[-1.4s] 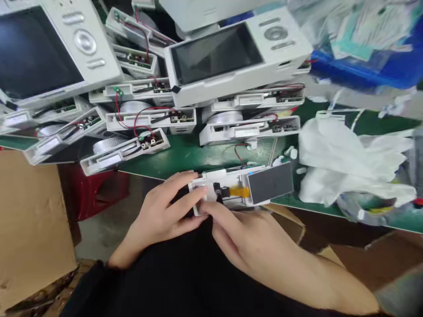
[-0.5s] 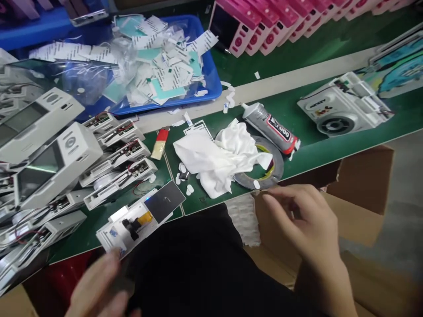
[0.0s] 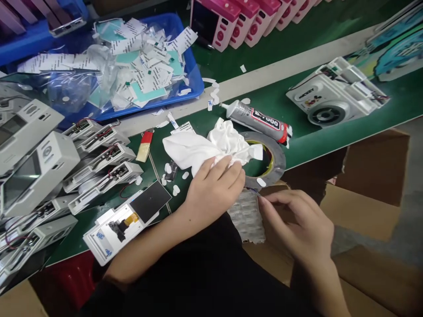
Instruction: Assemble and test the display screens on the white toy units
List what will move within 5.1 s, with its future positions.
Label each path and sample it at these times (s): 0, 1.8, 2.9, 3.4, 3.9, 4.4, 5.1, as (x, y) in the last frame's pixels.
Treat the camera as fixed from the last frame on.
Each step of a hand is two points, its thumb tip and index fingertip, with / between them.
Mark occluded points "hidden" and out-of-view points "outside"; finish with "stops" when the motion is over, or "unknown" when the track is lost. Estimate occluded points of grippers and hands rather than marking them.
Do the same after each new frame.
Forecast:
white toy unit with loose display screen: (126, 225) (126, 225) (118, 226) (108, 232) (122, 223) (128, 221) (126, 222)
tape strip with white 3M backing: hidden (223, 207) (119, 249) (121, 251) (123, 218) (126, 217) (117, 219)
left hand: (238, 177)/(241, 173) outside/(180, 286) (112, 264)/(110, 243) (98, 261)/(102, 251) (121, 263)/(106, 231) (121, 263)/(104, 236) (117, 250)/(113, 229)
right hand: (261, 197)/(263, 202) (225, 212)/(195, 202) (133, 270)/(100, 250) (133, 277)/(96, 255) (114, 267)/(123, 217) (116, 265)/(130, 212) (110, 267)/(119, 212)

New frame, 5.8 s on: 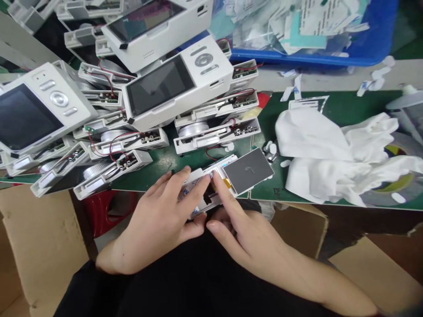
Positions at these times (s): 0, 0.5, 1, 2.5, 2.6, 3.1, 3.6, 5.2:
tape strip with white 3M backing: hidden hidden hidden (405, 213) (398, 212) (391, 218) hidden (332, 242)
right hand: (207, 218)/(211, 166) (334, 218)/(338, 182) (411, 212)/(402, 210) (402, 219)/(404, 215) (400, 219)/(394, 219) (413, 222)/(396, 223) outside (302, 247)/(284, 215)

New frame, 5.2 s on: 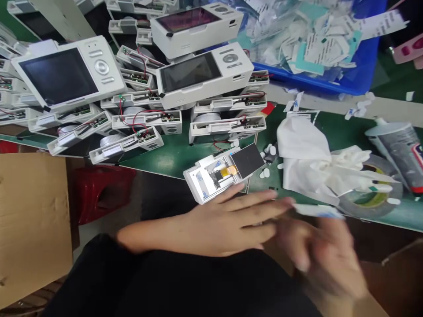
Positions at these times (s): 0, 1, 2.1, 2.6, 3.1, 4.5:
white toy unit with loose display screen: (223, 173) (225, 172) (226, 173) (226, 176) (219, 168) (208, 169)
tape strip with white 3M backing: (319, 211) (224, 187) (224, 185) (221, 185) stops
left hand: (264, 241)/(275, 230) (202, 191)/(208, 183) (198, 189)/(222, 183) (202, 190)/(226, 184) (194, 191)/(183, 148) (193, 183)/(193, 158)
right hand: (292, 229)/(280, 196) (238, 207)/(228, 180) (244, 197)/(231, 171) (259, 199)/(265, 166) unknown

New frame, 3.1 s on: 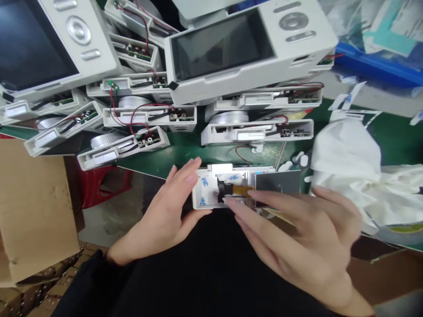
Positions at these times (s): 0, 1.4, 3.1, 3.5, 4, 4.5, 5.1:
white toy unit with loose display screen: (240, 188) (223, 183) (214, 184) (215, 185) (228, 184) (237, 185) (231, 182)
tape strip with white 3M backing: (204, 191) (204, 191) (203, 198) (202, 196) (217, 213) hidden hidden
left hand: (203, 205)/(198, 168) (203, 198)/(205, 168) (201, 193)/(205, 166) (202, 196)/(205, 165) (204, 200)/(206, 168) (207, 201)/(208, 167) (205, 200)/(208, 170)

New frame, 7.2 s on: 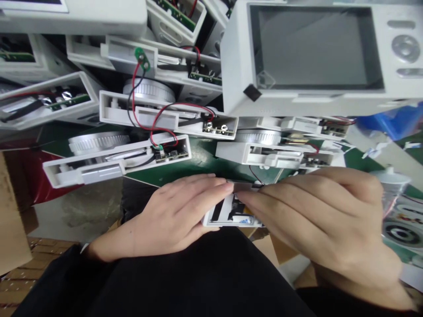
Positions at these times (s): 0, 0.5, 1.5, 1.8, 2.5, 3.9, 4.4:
white toy unit with loose display screen: (243, 207) (236, 206) (235, 206) (235, 207) (235, 206) (232, 207) (243, 208)
right hand: (252, 193)/(239, 196) (252, 202)/(236, 198) (242, 197)/(243, 198) (240, 197)/(242, 198) (259, 198)/(244, 199) (241, 201)/(242, 202) (245, 206)/(250, 207)

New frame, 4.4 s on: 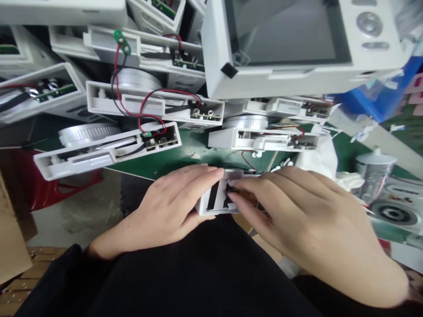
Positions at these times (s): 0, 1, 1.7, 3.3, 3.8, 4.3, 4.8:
white toy unit with loose display screen: (237, 193) (248, 194) (245, 193) (245, 192) (244, 191) (244, 190) (254, 194)
left hand: (209, 205)/(229, 170) (215, 206)/(218, 174) (215, 211)/(221, 172) (214, 210)/(226, 171) (212, 208)/(226, 172) (215, 211)/(228, 169) (208, 203)/(222, 168)

